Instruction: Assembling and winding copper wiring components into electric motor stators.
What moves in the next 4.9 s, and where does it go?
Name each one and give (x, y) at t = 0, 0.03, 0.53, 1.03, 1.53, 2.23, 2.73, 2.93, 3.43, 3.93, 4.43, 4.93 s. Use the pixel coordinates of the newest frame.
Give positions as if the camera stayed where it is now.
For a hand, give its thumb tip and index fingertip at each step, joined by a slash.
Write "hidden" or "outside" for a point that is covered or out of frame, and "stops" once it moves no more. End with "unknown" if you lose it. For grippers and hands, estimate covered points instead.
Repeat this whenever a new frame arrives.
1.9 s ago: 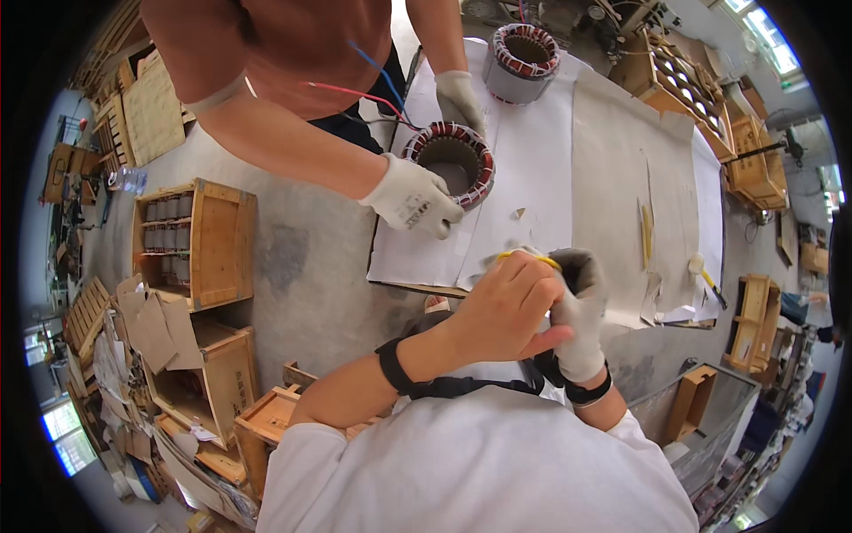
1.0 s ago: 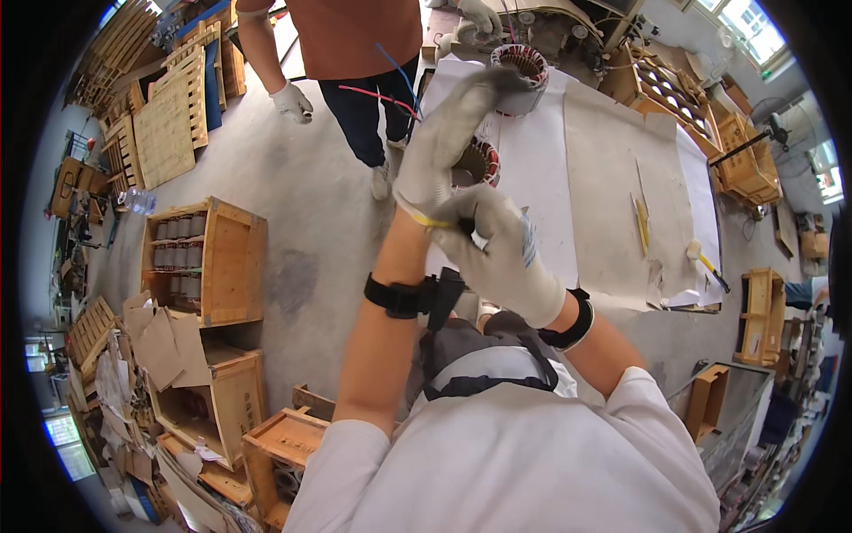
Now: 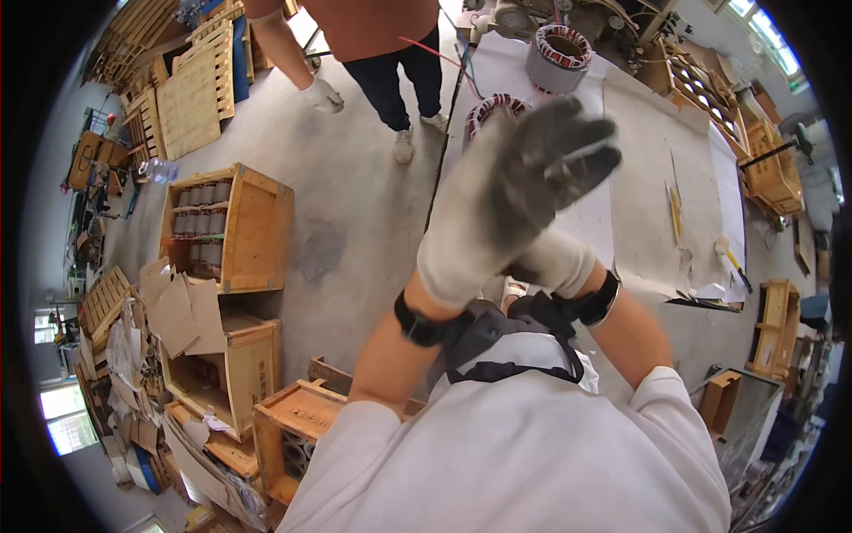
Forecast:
copper-wound motor stator: (495, 123) (495, 123) (495, 123) (498, 136) (542, 170) (594, 186) (597, 183) (623, 187) (658, 218) (663, 217) (641, 215) (585, 188)
left hand: (490, 122)/(552, 102) (523, 155)/(586, 129) (506, 353)/(531, 174) (488, 142)/(448, 130) (514, 154)/(533, 132) (579, 233)/(590, 211) (609, 228)/(606, 211) (634, 201)/(627, 195) (646, 183)/(635, 173) (650, 174)/(636, 159) (656, 155)/(649, 153) (605, 236)/(586, 218)
right hand: (488, 254)/(466, 237) (487, 275)/(465, 250) (454, 277)/(442, 269) (522, 124)/(528, 103) (582, 197)/(600, 155) (610, 231)/(610, 220) (618, 224)/(616, 217) (639, 200)/(634, 192) (660, 175)/(646, 163) (659, 166)/(645, 152) (620, 214)/(606, 206) (680, 158)/(663, 145)

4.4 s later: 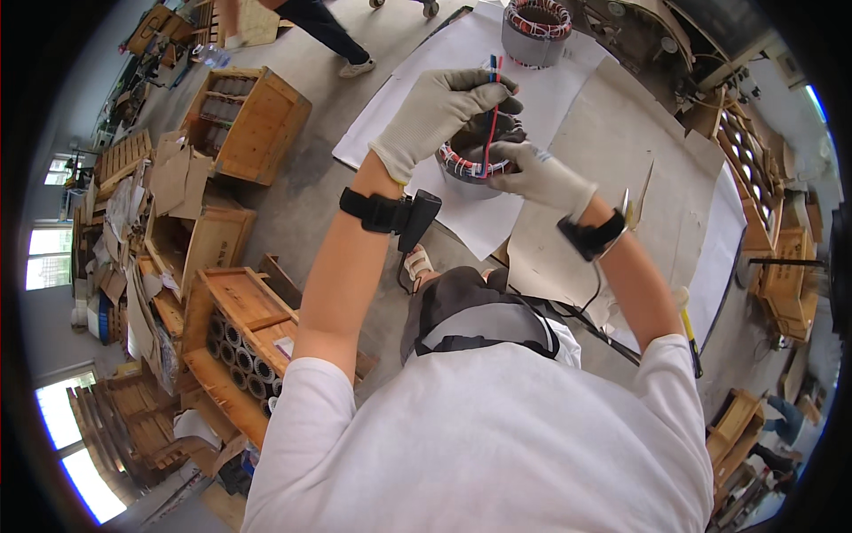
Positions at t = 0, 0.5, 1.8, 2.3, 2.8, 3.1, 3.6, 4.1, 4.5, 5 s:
copper-wound motor stator: (477, 156) (480, 136) (443, 83) (441, 117) (443, 99) (442, 112) (446, 92) (408, 122) (429, 100) (460, 84)
left hand: (502, 85)/(512, 91) (496, 202)/(483, 177) (340, 101)/(356, 120) (343, 120)/(343, 135) (351, 144)/(358, 141) (346, 134)/(346, 133) (360, 126)/(360, 123) (345, 116)/(340, 107) (358, 120)/(359, 135) (455, 77)/(455, 93)
right hand: (493, 170)/(484, 158) (578, 115)/(570, 102) (437, 132)/(447, 122) (427, 140)/(446, 133) (431, 142)/(448, 133) (424, 137)/(444, 130) (434, 137)/(448, 128) (459, 159)/(468, 145) (448, 137)/(475, 117) (428, 159)/(499, 139)

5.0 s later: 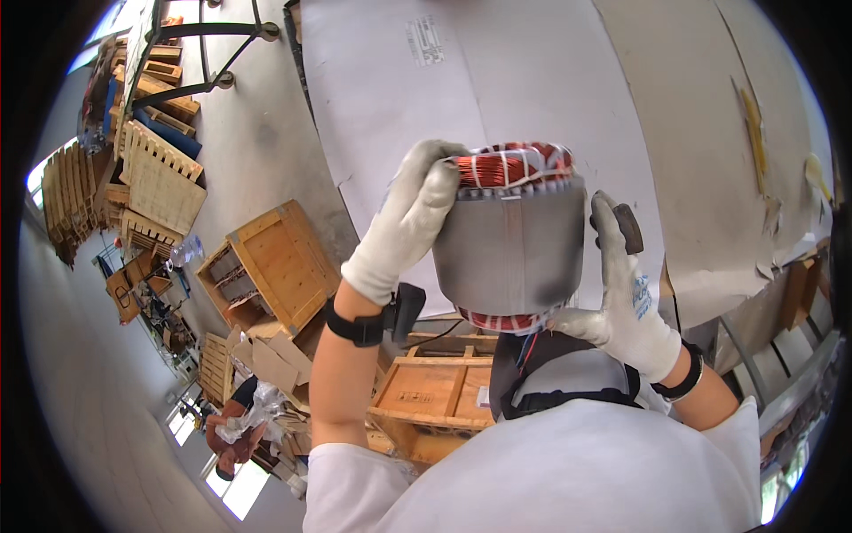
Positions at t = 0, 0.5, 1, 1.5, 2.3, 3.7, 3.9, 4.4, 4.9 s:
copper-wound motor stator: (510, 240) (522, 207) (468, 184) (488, 234) (475, 201) (425, 194) (413, 181) (444, 213) (466, 308)
left hand: (448, 165)/(462, 160) (414, 314)/(431, 296) (403, 324)/(398, 278) (457, 331)/(443, 299) (388, 318)/(397, 284) (349, 274)/(350, 246) (336, 251)/(332, 222) (408, 290)/(411, 259) (407, 281)/(451, 254)
right hand: (545, 328)/(600, 197) (580, 264)/(578, 201) (539, 225)/(533, 177) (573, 288)/(564, 241) (529, 264)/(532, 210) (616, 268)/(620, 196) (615, 268)/(619, 194) (597, 246)/(613, 172) (507, 305)/(507, 265)

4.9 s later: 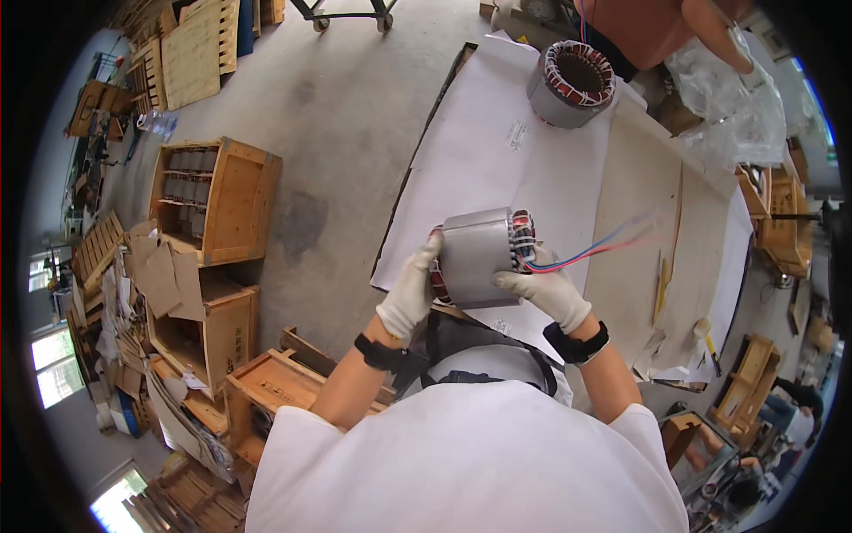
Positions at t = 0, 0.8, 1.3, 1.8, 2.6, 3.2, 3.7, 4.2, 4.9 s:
copper-wound motor stator: (482, 259) (420, 263) (434, 253) (421, 259) (423, 250) stops
copper-wound motor stator: (571, 84) (571, 84) (571, 84) (571, 84) (572, 106) (590, 183) (567, 228) (616, 273) (620, 280)
left hand: (436, 233)/(460, 240) (389, 327)/(364, 290) (412, 259)/(393, 224) (406, 258)/(388, 227) (527, 343)/(517, 350) (576, 163)/(543, 158) (581, 219)/(566, 222) (631, 321)/(639, 287) (555, 209)/(554, 200)
right hand: (497, 275)/(499, 259) (462, 319)/(461, 295) (696, 442)/(727, 405) (823, 266)/(829, 215) (604, 111)/(605, 91) (625, 180)/(619, 156) (612, 421)/(601, 412) (648, 401)/(643, 383) (651, 374)/(648, 362)

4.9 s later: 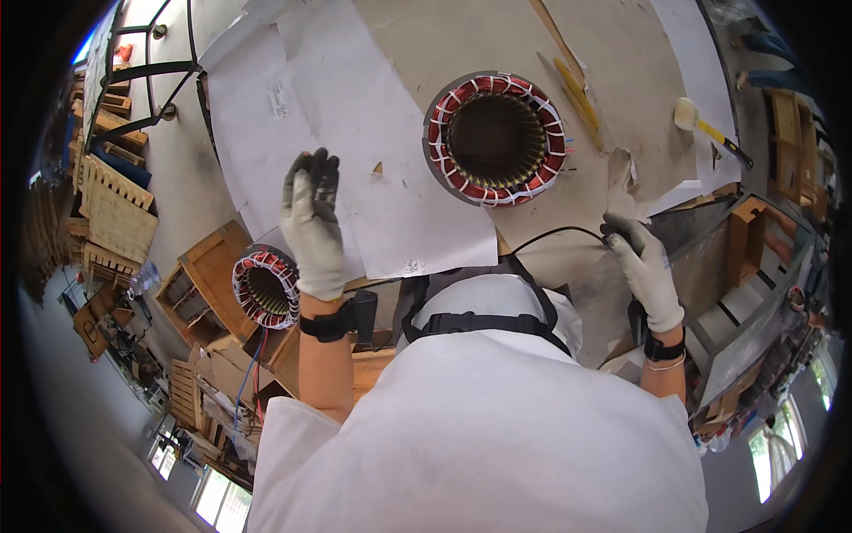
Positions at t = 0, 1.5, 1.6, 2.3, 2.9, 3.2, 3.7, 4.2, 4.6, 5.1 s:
copper-wound motor stator: (494, 139) (373, 126) (376, 131) (397, 181) (421, 197) (419, 223) (420, 213) (406, 171) (423, 201) (398, 155)
left hand: (303, 173)/(309, 155) (325, 177)/(355, 169) (330, 179)/(362, 176) (320, 227)/(335, 205) (356, 259)/(365, 245) (368, 288)/(369, 264) (365, 290)/(320, 281) (339, 245)/(345, 218) (321, 246)/(335, 232) (339, 232)/(339, 206)
right hand: (616, 238)/(609, 218) (439, 136)/(450, 115) (439, 141)/(452, 119) (536, 209)/(539, 186) (482, 223)/(483, 201) (526, 221)/(520, 192) (509, 196)/(488, 185) (479, 200)/(470, 169) (504, 232)/(488, 194) (471, 192)/(463, 160)

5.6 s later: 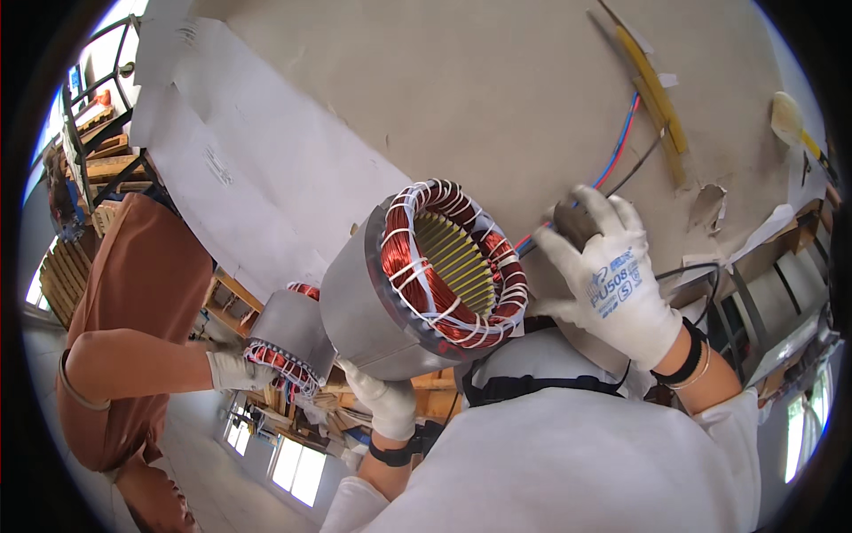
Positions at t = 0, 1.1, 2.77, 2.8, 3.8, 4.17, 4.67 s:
copper-wound motor stator: (421, 280) (363, 236) (401, 247) (385, 286) (351, 299) (336, 279) (297, 245)
left hand: (387, 350)/(357, 325) (283, 333)/(285, 287) (325, 307)/(309, 194) (370, 307)/(376, 177) (328, 348)/(340, 321) (283, 344)/(300, 313) (244, 297)/(218, 261)
right hand: (543, 304)/(526, 238) (608, 262)/(630, 167) (436, 347)/(501, 243) (432, 345)/(504, 242) (422, 350)/(423, 307) (415, 337)/(402, 306) (365, 317)/(360, 275)

